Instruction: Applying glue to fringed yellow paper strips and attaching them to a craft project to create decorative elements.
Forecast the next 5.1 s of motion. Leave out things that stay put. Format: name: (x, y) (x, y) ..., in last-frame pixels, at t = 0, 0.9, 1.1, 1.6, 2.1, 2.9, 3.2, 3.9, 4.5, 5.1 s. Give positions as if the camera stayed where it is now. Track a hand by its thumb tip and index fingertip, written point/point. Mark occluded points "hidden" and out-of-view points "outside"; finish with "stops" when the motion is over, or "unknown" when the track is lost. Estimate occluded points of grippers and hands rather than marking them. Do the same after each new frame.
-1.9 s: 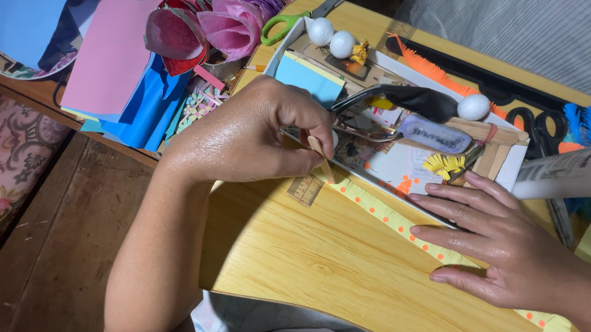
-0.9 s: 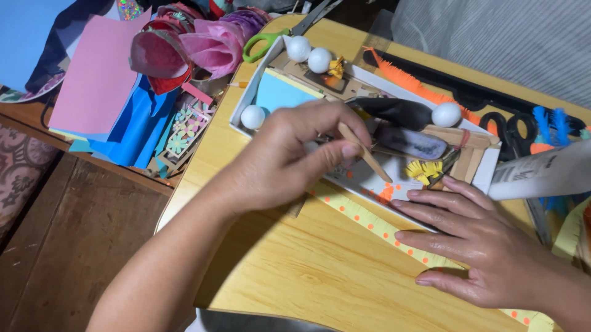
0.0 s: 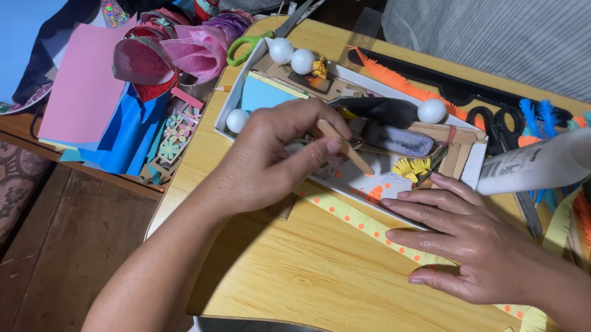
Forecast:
wooden popsicle stick: (345, 147) (252, 157) (251, 160) (257, 162) (257, 162) (247, 153) (274, 140) (378, 189) (444, 276) (440, 280)
left hand: (340, 141)/(345, 145) (250, 152)/(258, 152) (249, 156)/(259, 158) (254, 156)/(266, 159) (254, 158)/(265, 161) (241, 146)/(249, 147) (267, 127)/(273, 127) (370, 184)/(378, 180) (426, 274)/(424, 285) (415, 285)/(428, 294)
right hand: (406, 280)/(388, 239) (413, 276)/(389, 236) (413, 275)/(389, 235) (413, 274)/(389, 235) (413, 275)/(388, 235) (414, 273)/(391, 234) (412, 278)/(389, 238) (432, 245)/(417, 241) (436, 264)/(441, 267) (430, 261)/(432, 263)

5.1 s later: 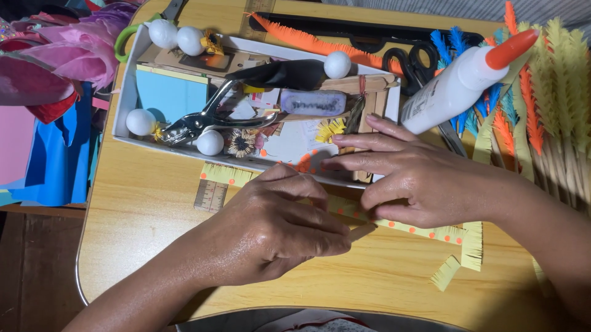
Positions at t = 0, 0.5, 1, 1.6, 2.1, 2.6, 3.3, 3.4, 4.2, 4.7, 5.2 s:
wooden popsicle stick: (356, 233) (356, 231) (337, 222) (226, 168) (168, 162) (172, 165) (164, 159) (139, 146) (291, 227) (347, 229) (351, 230)
left hand: (330, 245)/(350, 249) (330, 240)/(349, 246) (324, 224)/(333, 223) (220, 162)/(230, 160) (164, 156)/(172, 153) (169, 161)/(177, 155) (158, 151)/(165, 150) (131, 135)/(137, 136) (283, 230)/(294, 225) (321, 241)/(340, 239) (327, 240)/(346, 244)
right hand: (368, 214)/(370, 215) (367, 213)/(368, 215) (370, 213)/(358, 215) (372, 213)/(369, 218) (374, 212)/(371, 214) (375, 214)/(371, 214) (375, 213)/(372, 213) (376, 213)/(372, 215) (371, 214)/(366, 216) stops

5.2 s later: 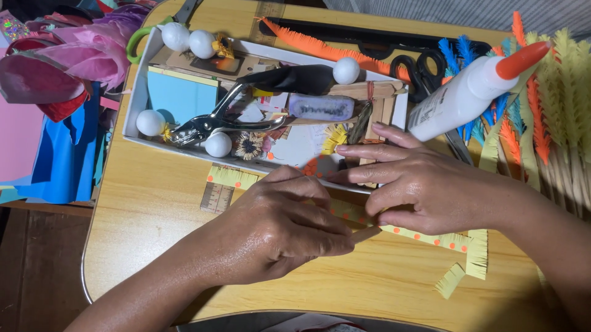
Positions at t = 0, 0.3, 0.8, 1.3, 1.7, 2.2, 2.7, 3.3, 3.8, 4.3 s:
wooden popsicle stick: (359, 236) (340, 223) (308, 202) (324, 215) (223, 159) (221, 165) (230, 173) (202, 174) (174, 168) (174, 170)
left hand: (335, 245)/(353, 249) (324, 223)/(334, 222) (298, 205)/(305, 199) (319, 215)/(329, 217) (205, 151)/(212, 146) (206, 155)/(214, 150) (216, 163)/(227, 162) (193, 162)/(207, 167) (163, 163)/(181, 160) (168, 163)/(186, 166)
right hand: (373, 222)/(372, 221) (373, 221)/(372, 220) (374, 214)/(371, 217) (373, 211)/(372, 215) (374, 218)/(372, 223) (372, 215)/(372, 220) (370, 217)/(372, 220) (373, 206)/(372, 220) (380, 201)/(376, 217) (390, 197)/(380, 216)

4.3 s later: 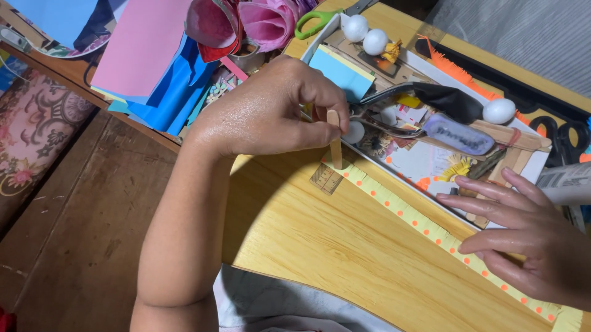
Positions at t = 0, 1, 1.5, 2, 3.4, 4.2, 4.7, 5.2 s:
wooden popsicle stick: (335, 139) (422, 127) (439, 154) (440, 138) (328, 151) (339, 166) (301, 174) (360, 148)
left hand: (335, 132)/(346, 140) (415, 115)/(420, 117) (438, 147)/(439, 150) (438, 130)/(437, 136) (317, 137)/(324, 138) (322, 164)/(324, 163) (286, 170)/(294, 164) (364, 131)/(368, 136)
right hand: (483, 244)/(465, 258) (474, 245)/(465, 260) (471, 249)/(464, 258) (473, 250)/(467, 259) (364, 228)/(350, 166) (362, 223)/(359, 175) (364, 232)/(345, 174) (379, 240)/(367, 183)

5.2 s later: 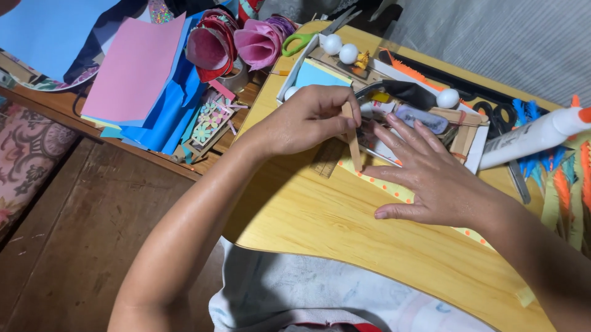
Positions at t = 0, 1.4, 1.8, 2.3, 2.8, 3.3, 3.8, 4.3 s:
wooden popsicle stick: (353, 137) (351, 146) (349, 139) (351, 141) (352, 146) (352, 146) (351, 145) (347, 124)
left hand: (354, 124)/(357, 127) (351, 136)/(355, 140) (347, 127)/(352, 132) (348, 130)/(354, 134) (349, 135)/(354, 141) (350, 135)/(356, 141) (350, 136)/(355, 141) (341, 109)/(346, 110)

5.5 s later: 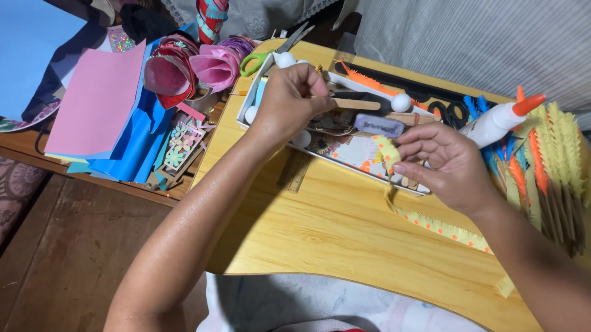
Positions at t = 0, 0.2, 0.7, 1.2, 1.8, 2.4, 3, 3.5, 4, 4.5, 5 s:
wooden popsicle stick: (349, 103) (360, 110) (413, 111) (379, 95) (375, 104) (370, 111) hidden hidden (376, 119) (375, 121) (385, 126)
fringed yellow paper strip with orange dots: (395, 208) (402, 204) (391, 186) (381, 194) (377, 191) (378, 190) (375, 189) (377, 193) (375, 192) (377, 191) (380, 184)
left hand: (336, 101)/(324, 97) (343, 108)/(335, 108) (403, 110)/(399, 125) (364, 92)/(370, 93) (363, 99)/(368, 100) (370, 113)/(375, 109) (370, 134)/(373, 131) (379, 143)/(378, 139) (368, 119)/(377, 121) (364, 116)/(371, 118) (357, 166)/(378, 166)
right hand: (396, 171)/(402, 141) (410, 160)/(422, 117) (427, 117)/(458, 67) (370, 126)/(397, 66) (359, 138)/(380, 81) (376, 121)/(394, 87) (382, 118)/(394, 90) (385, 115)/(403, 83) (392, 109)/(412, 100) (398, 102)/(413, 101) (406, 103)/(418, 80)

